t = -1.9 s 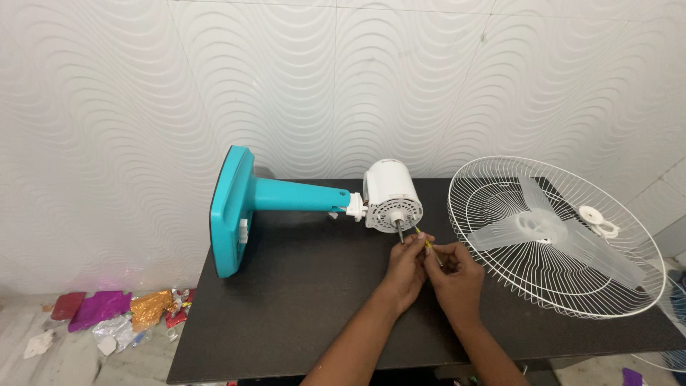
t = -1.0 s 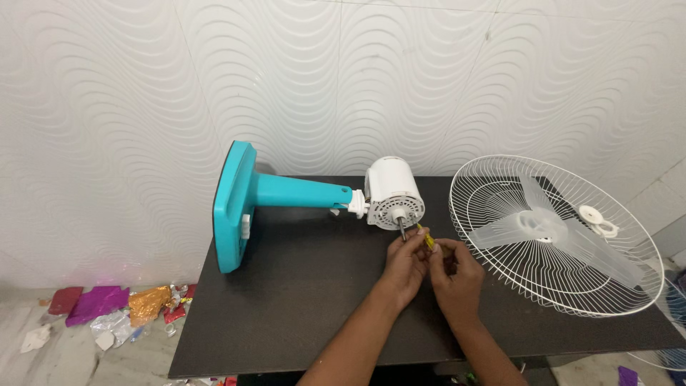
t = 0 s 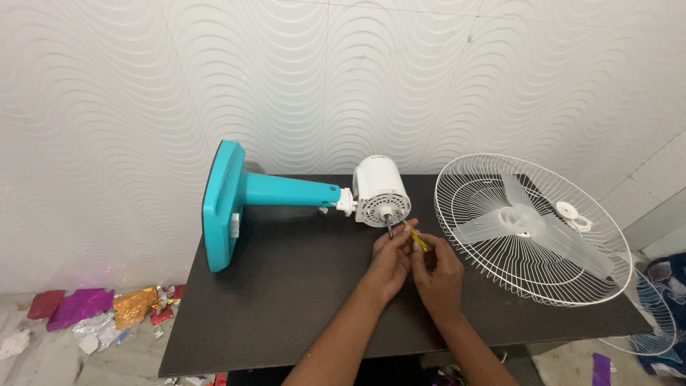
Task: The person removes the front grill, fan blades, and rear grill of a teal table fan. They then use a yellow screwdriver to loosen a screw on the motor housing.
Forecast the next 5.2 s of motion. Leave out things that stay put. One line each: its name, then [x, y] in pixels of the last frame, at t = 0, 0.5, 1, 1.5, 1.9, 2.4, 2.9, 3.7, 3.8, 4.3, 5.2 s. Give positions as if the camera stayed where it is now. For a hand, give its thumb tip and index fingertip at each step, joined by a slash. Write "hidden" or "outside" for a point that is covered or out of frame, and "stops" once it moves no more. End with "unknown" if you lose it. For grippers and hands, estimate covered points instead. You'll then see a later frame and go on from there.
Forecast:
yellow screwdriver: [417, 238] [413, 240] [414, 237] [414, 237] [413, 237] [413, 237] [413, 235] [412, 239] [412, 239] [412, 238] [425, 216]
left hand: [407, 227]/[415, 223] [406, 228]/[414, 223] [406, 227]/[413, 223] [408, 229]/[413, 226] [407, 228]/[415, 225] [405, 227]/[408, 228] [407, 228]/[407, 229] [405, 227]/[413, 224] [403, 226]/[413, 223] [402, 228]/[412, 220] [395, 227]/[389, 221]
right hand: [415, 245]/[420, 233] [411, 249]/[416, 239] [413, 250]/[416, 239] [412, 250]/[416, 239] [412, 249]/[418, 240] [412, 248]/[416, 236] [412, 252]/[416, 238] [409, 251]/[419, 239] [411, 250]/[419, 243] [411, 251]/[419, 239] [434, 220]/[439, 205]

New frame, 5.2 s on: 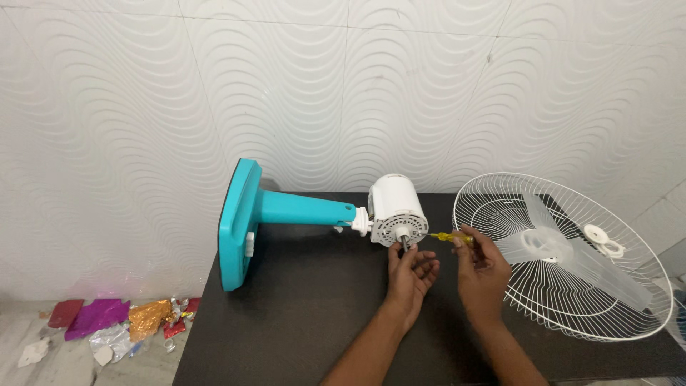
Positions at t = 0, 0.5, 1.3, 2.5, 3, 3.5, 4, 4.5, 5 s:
yellow screwdriver: [447, 237] [446, 228] [444, 221] [444, 220] [444, 222] [459, 231] [436, 235] [437, 234] [448, 232]
left hand: [414, 247]/[408, 239] [414, 251]/[411, 238] [415, 255]/[411, 240] [414, 255]/[410, 241] [415, 255]/[411, 241] [411, 252]/[412, 244] [399, 248]/[406, 249] stops
right hand: [456, 242]/[462, 226] [457, 226]/[460, 214] [456, 213]/[462, 200] [456, 214]/[463, 199] [455, 215]/[461, 201] [472, 219]/[474, 205] [412, 244]/[422, 232] [415, 241]/[424, 234] [423, 242]/[430, 236]

